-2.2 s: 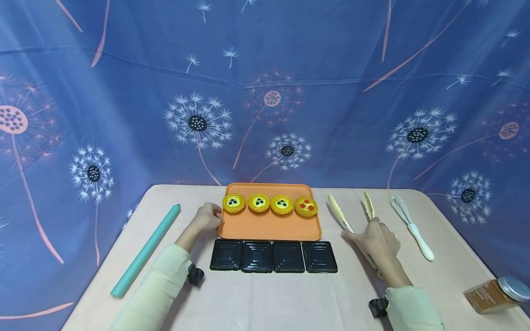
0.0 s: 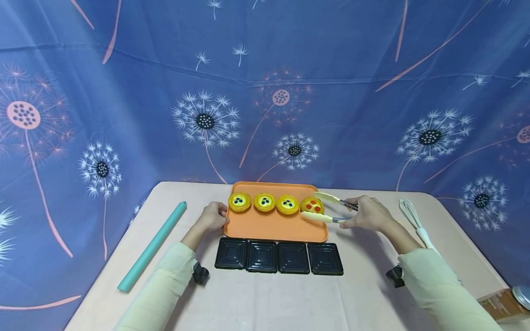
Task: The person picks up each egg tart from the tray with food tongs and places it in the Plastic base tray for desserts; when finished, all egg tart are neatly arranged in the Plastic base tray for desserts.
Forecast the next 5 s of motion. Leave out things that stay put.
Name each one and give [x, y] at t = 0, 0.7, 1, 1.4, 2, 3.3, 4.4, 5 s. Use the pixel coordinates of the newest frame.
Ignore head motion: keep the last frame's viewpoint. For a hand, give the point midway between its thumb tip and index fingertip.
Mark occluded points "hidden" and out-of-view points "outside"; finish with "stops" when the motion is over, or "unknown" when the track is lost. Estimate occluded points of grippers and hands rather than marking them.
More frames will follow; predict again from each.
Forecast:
cream-tipped metal food tongs: [341, 211] [341, 204] [345, 206] [356, 221] [369, 244] [371, 246] [329, 202] [314, 205]
egg tart with red berries: [312, 207] [313, 201] [316, 204] [321, 220] [329, 242] [326, 256] stops
right hand: [350, 214] [351, 209] [354, 211] [365, 226] [374, 247] [376, 248] [336, 205] [323, 208]

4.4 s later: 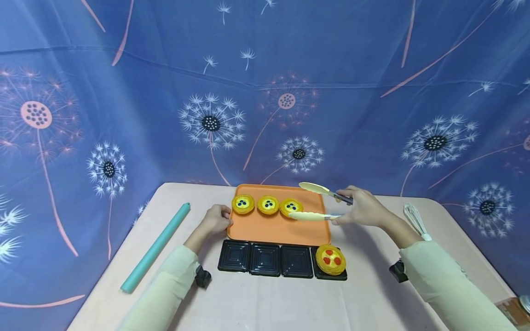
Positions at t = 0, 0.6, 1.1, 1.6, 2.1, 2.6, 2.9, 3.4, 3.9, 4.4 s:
cream-tipped metal food tongs: [333, 205] [319, 209] [318, 208] [320, 203] [326, 206] [336, 221] [337, 234] [334, 246] [333, 252] [332, 253]
egg tart with blueberries: [291, 208] [291, 208] [291, 207] [293, 202] [296, 205] [302, 221] [300, 234] [298, 248] [298, 254] [298, 256]
right hand: [340, 209] [327, 211] [326, 212] [327, 207] [333, 210] [343, 226] [344, 238] [341, 250] [339, 255] [338, 256]

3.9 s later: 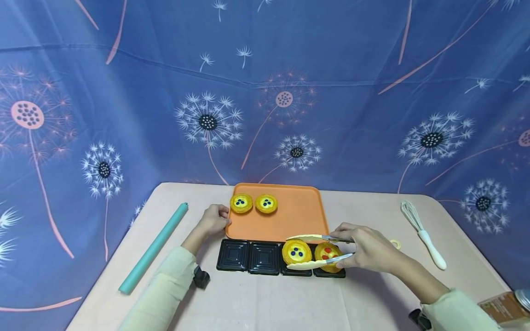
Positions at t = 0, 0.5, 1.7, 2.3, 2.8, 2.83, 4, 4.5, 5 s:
cream-tipped metal food tongs: [331, 250] [331, 252] [318, 207] [296, 201] [292, 204] [293, 205] [293, 202] [297, 206] [301, 222]
egg tart with blueberries: [266, 204] [266, 204] [266, 204] [266, 204] [266, 204] [266, 204] [267, 203] [268, 208] [268, 225]
right hand: [338, 253] [337, 254] [324, 211] [304, 205] [299, 208] [299, 208] [300, 205] [305, 209] [308, 225]

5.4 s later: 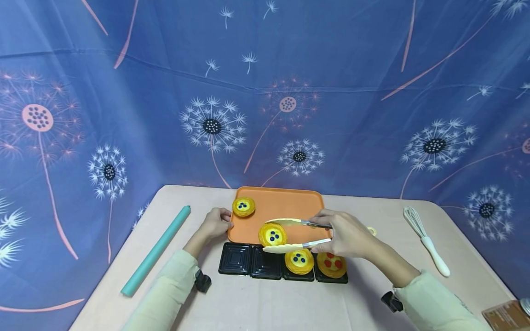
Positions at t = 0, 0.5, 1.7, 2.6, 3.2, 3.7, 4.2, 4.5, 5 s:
cream-tipped metal food tongs: [307, 234] [303, 247] [301, 247] [284, 202] [271, 204] [267, 206] [268, 202] [271, 203] [273, 212]
egg tart with blueberries: [272, 236] [269, 252] [266, 258] stops
right hand: [315, 238] [309, 250] [307, 249] [292, 204] [279, 207] [275, 211] [276, 206] [279, 206] [280, 217]

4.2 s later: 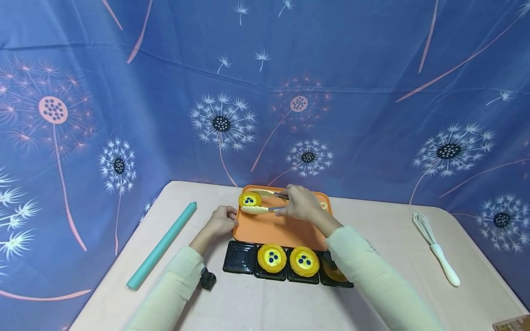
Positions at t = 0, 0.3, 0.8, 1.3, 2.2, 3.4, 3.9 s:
cream-tipped metal food tongs: [275, 202] [278, 203] [280, 212] [280, 225] [274, 248] [303, 238] [365, 230]
egg tart with blueberries: [250, 200] [252, 201] [250, 213] [246, 226] [241, 250] [239, 254] [239, 254]
right hand: [283, 206] [286, 207] [288, 217] [287, 229] [278, 251] [311, 244] [374, 236]

